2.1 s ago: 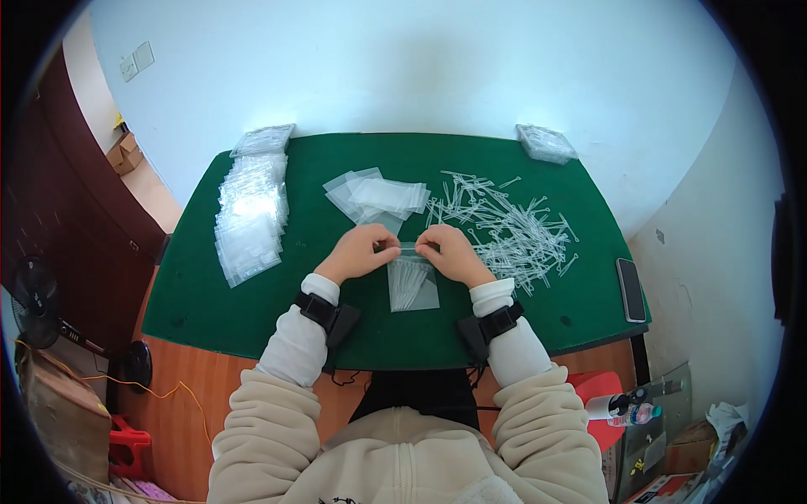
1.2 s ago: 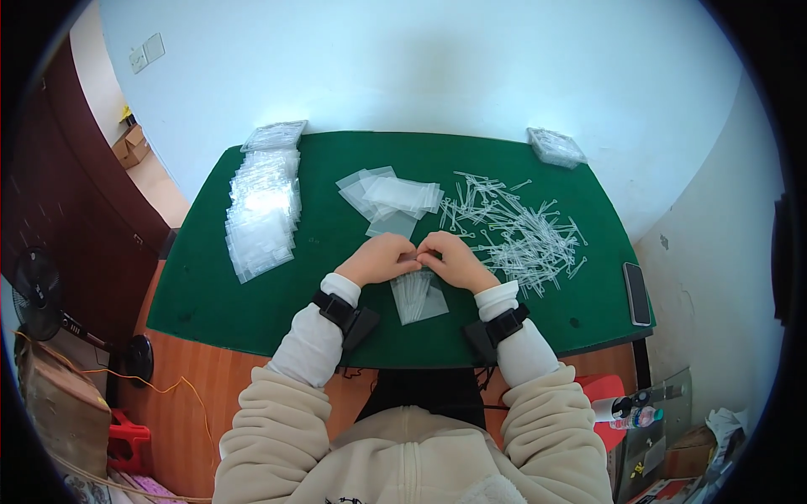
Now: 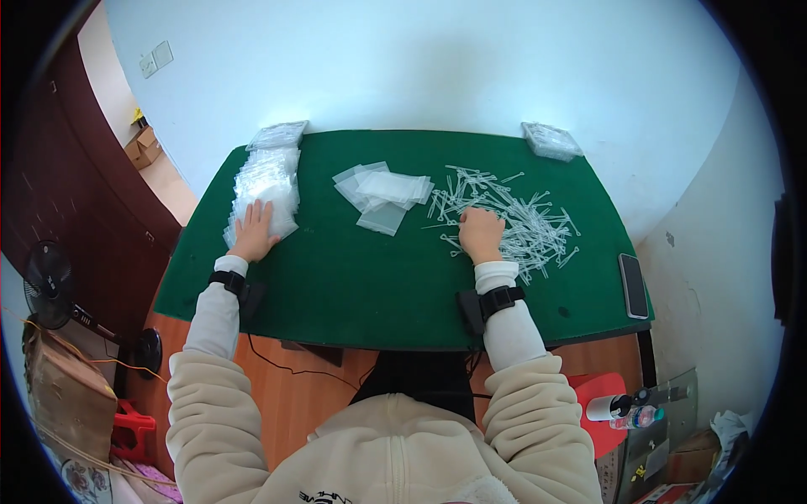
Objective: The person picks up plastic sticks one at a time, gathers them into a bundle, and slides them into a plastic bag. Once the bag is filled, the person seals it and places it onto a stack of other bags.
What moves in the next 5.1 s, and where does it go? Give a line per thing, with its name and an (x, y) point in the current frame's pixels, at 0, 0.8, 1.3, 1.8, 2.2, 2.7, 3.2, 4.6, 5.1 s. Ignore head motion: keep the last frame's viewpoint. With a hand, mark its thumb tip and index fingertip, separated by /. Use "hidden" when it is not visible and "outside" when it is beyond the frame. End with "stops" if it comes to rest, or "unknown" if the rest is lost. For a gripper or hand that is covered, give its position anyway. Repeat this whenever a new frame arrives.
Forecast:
bundle of clear plastic sticks: hidden (412, 226) (396, 212) (397, 220) (408, 228) (413, 234) (416, 231) (396, 218) (414, 235)
clear plastic stick: hidden hidden (454, 241) (456, 221) (421, 246) hidden hidden hidden hidden
left hand: (278, 241)/(268, 200) (416, 232)/(418, 201) (400, 212)/(412, 211) (402, 215)/(414, 222) (405, 216)/(419, 220) (417, 224)/(432, 232) (419, 230)/(433, 238) (396, 212)/(409, 211) (419, 230)/(432, 237)
right hand: (463, 223)/(465, 220) (428, 220)/(424, 215) (459, 242)/(459, 228) (456, 218)/(460, 216) (422, 224)/(421, 220) (425, 223)/(425, 219) (431, 217)/(431, 212) (434, 213)/(431, 208) (428, 220)/(424, 216)

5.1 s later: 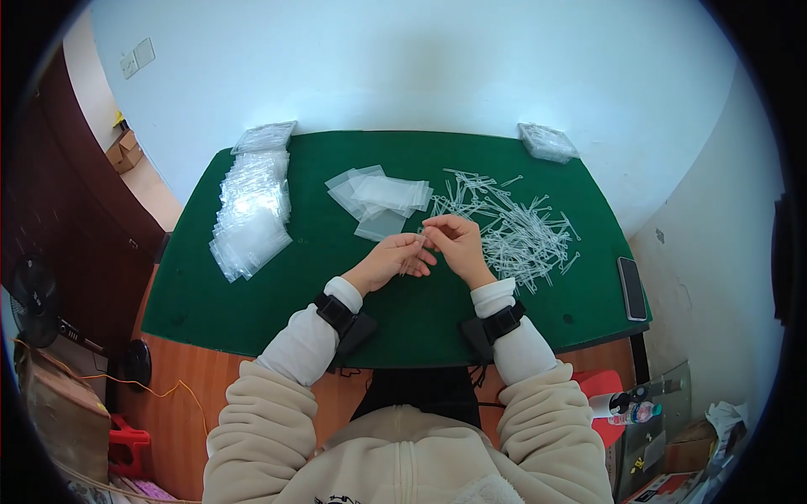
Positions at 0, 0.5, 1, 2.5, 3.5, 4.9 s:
bundle of clear plastic sticks: (415, 246) (415, 248) (415, 250) (412, 236) (380, 217) (419, 245)
clear plastic stick: hidden hidden hidden (451, 230) (429, 223) hidden
left hand: (420, 240)/(433, 247) (419, 240)/(432, 247) (421, 244)/(432, 250) (414, 233)/(428, 245) (385, 215)/(399, 214) (421, 239)/(434, 250)
right hand: (430, 230)/(425, 225) (432, 228)/(431, 226) (430, 231)/(429, 226) (453, 234)/(452, 225) (449, 224)/(454, 225) (431, 225)/(429, 219)

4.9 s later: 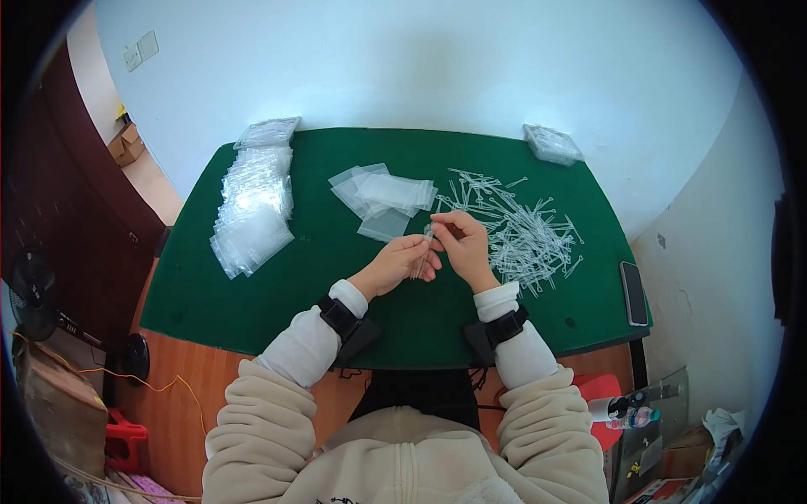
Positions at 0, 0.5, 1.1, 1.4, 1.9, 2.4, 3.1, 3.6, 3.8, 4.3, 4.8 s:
bundle of clear plastic sticks: (424, 246) (410, 225) (398, 220) (398, 218) (366, 204) (414, 240) (418, 243) (397, 223) (378, 216) (388, 220) (393, 221)
clear plastic stick: hidden hidden (447, 234) (441, 230) (428, 223) (423, 236) hidden hidden hidden hidden hidden
left hand: (426, 239)/(439, 251) (413, 227)/(425, 236) (402, 220)/(413, 228) (403, 219)/(414, 225) (371, 203)/(384, 206) (417, 234)/(429, 247) (422, 238)/(434, 250) (393, 216)/(406, 224) (379, 212)/(392, 217) (394, 219)/(403, 221) (398, 222)/(407, 223)
right hand: (436, 226)/(434, 220) (444, 225)/(444, 218) (448, 237)/(451, 236) (453, 238)/(457, 237) (445, 229)/(447, 228) (430, 237)/(431, 224) (432, 236)/(430, 223) (454, 255)/(459, 242) (457, 263)/(461, 254) (465, 245)/(474, 238) (480, 237)/(483, 232)

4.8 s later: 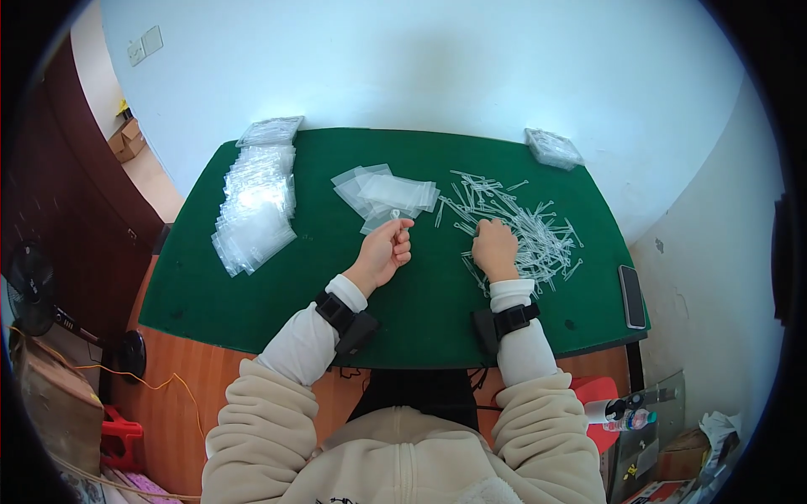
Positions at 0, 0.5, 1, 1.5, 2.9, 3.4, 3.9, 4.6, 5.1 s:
bundle of clear plastic sticks: (395, 220) (394, 220) (393, 218) (396, 222) (417, 243) (417, 235) (392, 218) (391, 219) (413, 241)
clear plastic stick: hidden (467, 235) (463, 226) (421, 242) hidden hidden hidden hidden hidden
clear plastic stick: hidden hidden hidden hidden hidden hidden (461, 237) (434, 236) (426, 242)
left hand: (400, 222)/(409, 223) (401, 222)/(410, 225) (399, 221)/(409, 223) (414, 227)/(414, 230) (421, 239)/(428, 254) (420, 235)/(428, 248) (398, 218)/(407, 225) (396, 219)/(408, 226) (420, 235)/(430, 249)
right hand: (480, 237)/(483, 233) (481, 240)/(482, 241) (461, 238)/(465, 239) (423, 248)/(422, 233) (433, 235)/(430, 220) (435, 235)/(434, 220) (456, 247)/(471, 241) (434, 239)/(433, 226) (432, 236)/(427, 221)

